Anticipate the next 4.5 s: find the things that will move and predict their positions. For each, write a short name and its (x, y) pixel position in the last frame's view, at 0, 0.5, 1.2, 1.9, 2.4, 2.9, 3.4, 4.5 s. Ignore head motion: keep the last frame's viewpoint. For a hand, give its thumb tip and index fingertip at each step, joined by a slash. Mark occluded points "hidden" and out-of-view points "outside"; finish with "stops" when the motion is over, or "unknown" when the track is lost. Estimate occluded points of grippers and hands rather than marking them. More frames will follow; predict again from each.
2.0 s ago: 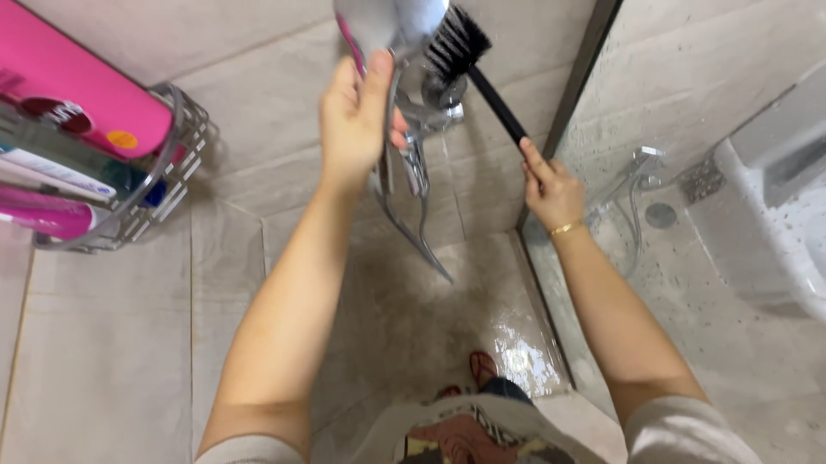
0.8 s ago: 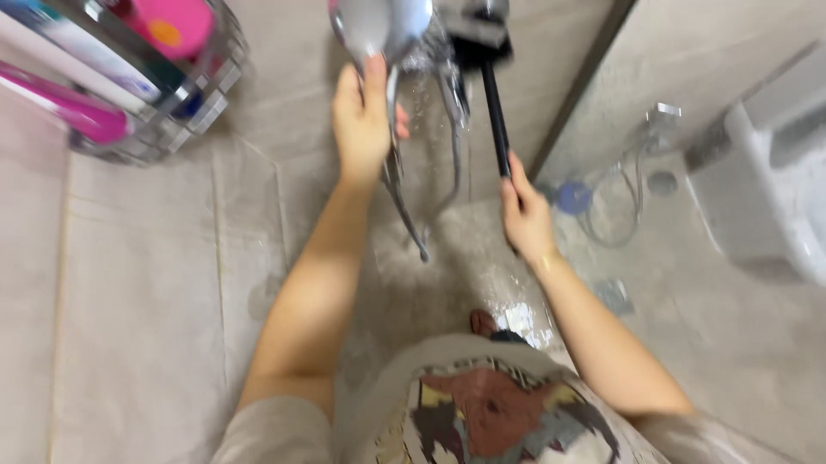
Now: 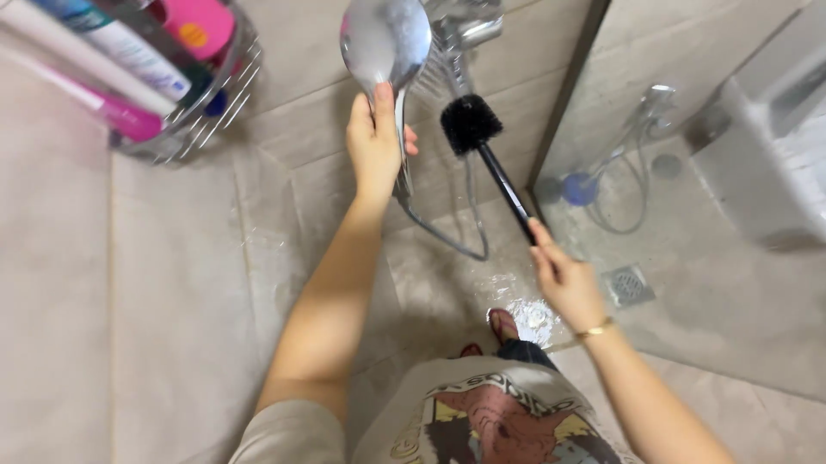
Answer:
chrome handheld shower head: (386, 71) (357, 82) (371, 80) (378, 126) (414, 162) (422, 185) (412, 189) (415, 194)
black long-handled scrub brush: (499, 177) (458, 94) (448, 115) (442, 169) (441, 163) (454, 177) (448, 188) (460, 227)
left hand: (382, 83)/(396, 105) (355, 97)/(371, 118) (387, 95)/(379, 99) (389, 145)/(390, 144) (388, 166)/(405, 176) (403, 159)/(410, 158) (368, 182)/(419, 171) (418, 177)/(420, 175)
right hand: (530, 246)/(531, 213) (482, 152)/(480, 118) (468, 158)/(466, 127) (446, 210)/(450, 211) (437, 218)/(429, 217) (450, 239)/(446, 235) (442, 229)/(438, 236) (443, 278)/(455, 259)

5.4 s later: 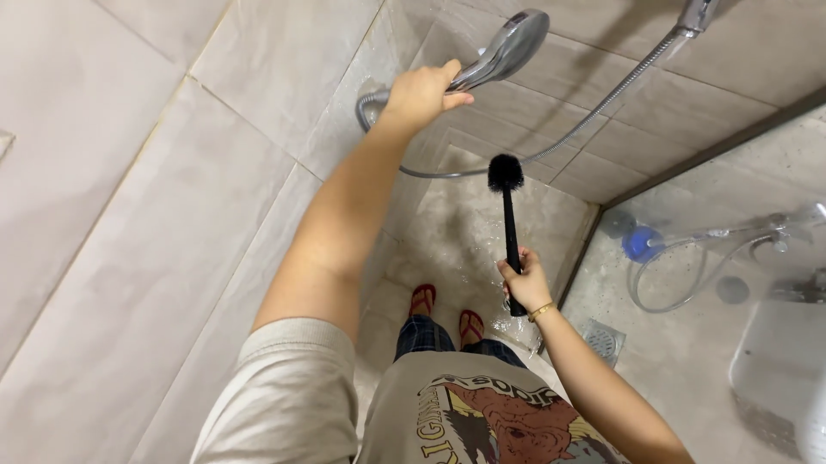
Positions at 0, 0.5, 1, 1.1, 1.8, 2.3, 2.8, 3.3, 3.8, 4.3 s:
chrome handheld shower head: (494, 62) (492, 85) (410, 125) (401, 149) (343, 180) (324, 139) (318, 130) (320, 121) (313, 159) (318, 158)
black long-handled scrub brush: (510, 229) (488, 246) (461, 228) (437, 230) (347, 131) (339, 109) (334, 156) (329, 91) (315, 124) (312, 161)
left hand: (473, 100)/(450, 81) (462, 123)/(448, 104) (397, 168)/(371, 159) (385, 195)/(361, 184) (326, 232)/(303, 211) (310, 198)/(302, 189) (317, 176)/(296, 168) (320, 173)/(299, 165) (308, 197)/(286, 198) (314, 201)/(291, 202)
right hand: (499, 262)/(512, 251) (495, 275)/(489, 268) (471, 265)/(470, 245) (448, 266)/(448, 243) (357, 182)/(357, 180) (347, 163)/(349, 164) (351, 223)/(356, 224) (341, 125)/(341, 122) (310, 183)/(310, 193) (302, 224)/(299, 233)

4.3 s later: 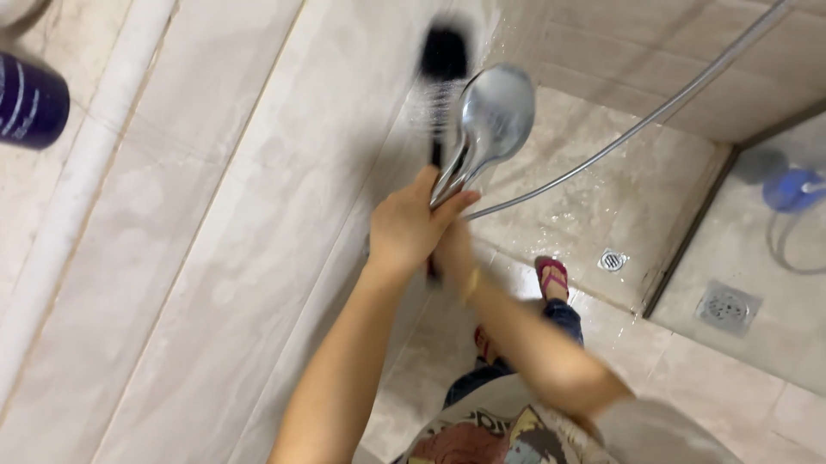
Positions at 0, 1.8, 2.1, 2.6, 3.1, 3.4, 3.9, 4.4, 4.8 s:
chrome handheld shower head: (478, 146) (476, 172) (475, 184) (466, 186) (481, 189) (477, 186) (480, 175) (477, 241) (472, 226)
black long-handled scrub brush: (438, 139) (444, 156) (427, 199) (432, 176) (449, 124) (446, 128) (427, 156) (431, 236) (440, 216)
left hand: (476, 199)/(440, 196) (478, 219)/(446, 216) (474, 224)/(441, 224) (465, 230)/(431, 228) (480, 230)/(444, 199) (475, 232)/(440, 225) (479, 233)/(445, 224) (472, 273)/(443, 254) (465, 264)/(442, 256)
right hand: (427, 211)/(422, 220) (437, 219)/(412, 230) (411, 251)/(411, 241) (419, 239)/(412, 223) (416, 223)/(413, 203) (417, 228)/(417, 214) (395, 268)/(397, 256) (408, 279)/(410, 268) (420, 269)/(414, 261)

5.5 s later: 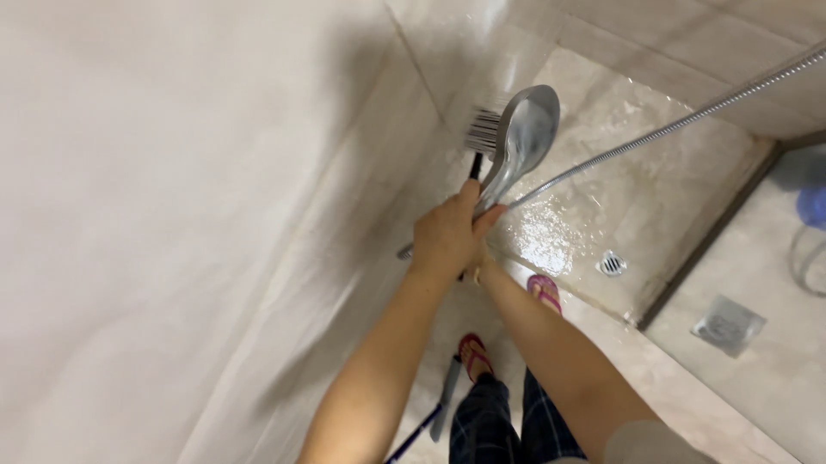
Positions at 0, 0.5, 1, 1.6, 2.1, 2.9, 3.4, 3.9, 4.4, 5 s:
chrome handheld shower head: (508, 165) (462, 239) (483, 197) (472, 228) (458, 216) (506, 132) (522, 115) (664, 187) (649, 146) (538, 92)
black long-handled scrub brush: (475, 170) (438, 178) (482, 133) (434, 236) (414, 237) (467, 192) (504, 150) (663, 231) (639, 236) (551, 122)
left hand: (503, 213)/(476, 198) (457, 268)/(432, 265) (478, 232)/(452, 227) (470, 266)/(446, 251) (455, 245)/(438, 242) (498, 173)/(481, 156) (519, 152)/(504, 143) (645, 200)/(626, 199) (630, 172)/(615, 173) (525, 118)/(510, 123)
right hand: (495, 200)/(462, 189) (452, 220)/(426, 208) (440, 211)/(428, 209) (428, 275)/(422, 269) (405, 263)/(402, 255) (464, 182)/(453, 190) (502, 162)/(499, 170) (658, 266)/(664, 258) (642, 268)/(640, 256) (568, 130)/(559, 143)

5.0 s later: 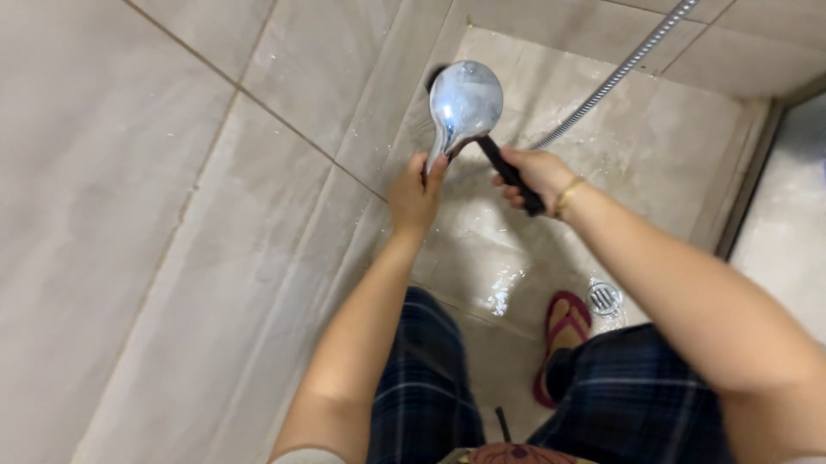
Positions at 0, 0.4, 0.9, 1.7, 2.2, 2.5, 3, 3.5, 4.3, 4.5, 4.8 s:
chrome handheld shower head: (454, 124) (441, 103) (417, 60) (429, 67) (452, 41) (485, 21) outside outside outside outside outside
black long-handled scrub brush: (488, 147) (461, 140) (474, 48) outside outside outside outside outside outside outside outside
left hand: (444, 157)/(436, 161) (443, 138)/(421, 145) (431, 88)/(410, 121) (456, 93)/(433, 111) (480, 71)/(459, 91) (508, 57)/(485, 75) (492, 32)/(481, 47) outside outside outside outside
right hand: (508, 151)/(504, 168) (470, 145)/(461, 164) (480, 88)/(467, 109) outside outside outside outside outside outside outside outside

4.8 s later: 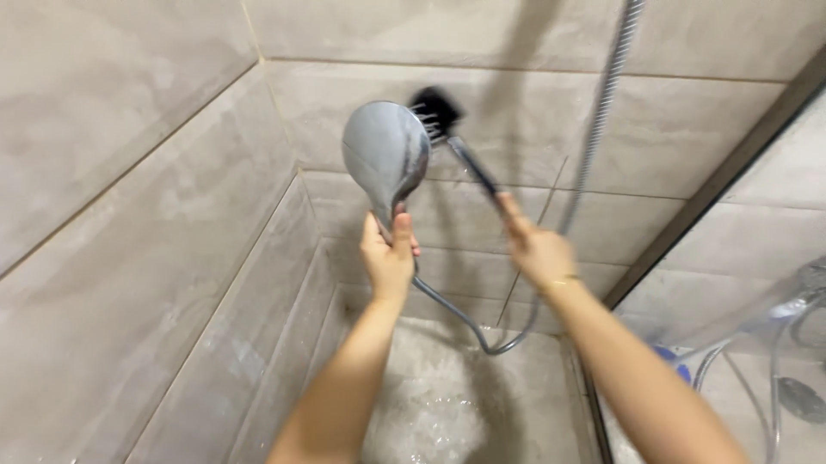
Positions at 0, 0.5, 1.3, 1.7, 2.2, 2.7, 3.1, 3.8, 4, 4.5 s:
chrome handheld shower head: (388, 180) (412, 178) (465, 200) (450, 210) (442, 224) (424, 242) (456, 262) (422, 322) (420, 317) (417, 317)
black long-handled scrub brush: (474, 169) (459, 175) (583, 170) (537, 198) (503, 239) (604, 256) (550, 306) (571, 338) (548, 331) (489, 336)
left hand: (402, 219)/(399, 220) (422, 212)/(410, 220) (475, 236)/(457, 235) (462, 243)/(445, 243) (455, 259)/(441, 262) (438, 269)/(427, 272) (462, 289)/(450, 288) (438, 347)/(426, 351) (435, 345)/(424, 350) (429, 343)/(419, 344)
right hand: (511, 231)/(506, 197) (489, 213)/(486, 181) (566, 246)/(582, 217) (554, 250)/(570, 225) (541, 291)/(543, 272) (579, 304)/(591, 281) (576, 338)/(570, 315) (609, 362)/(588, 348) (582, 353)/(566, 341) (514, 355)/(512, 352)

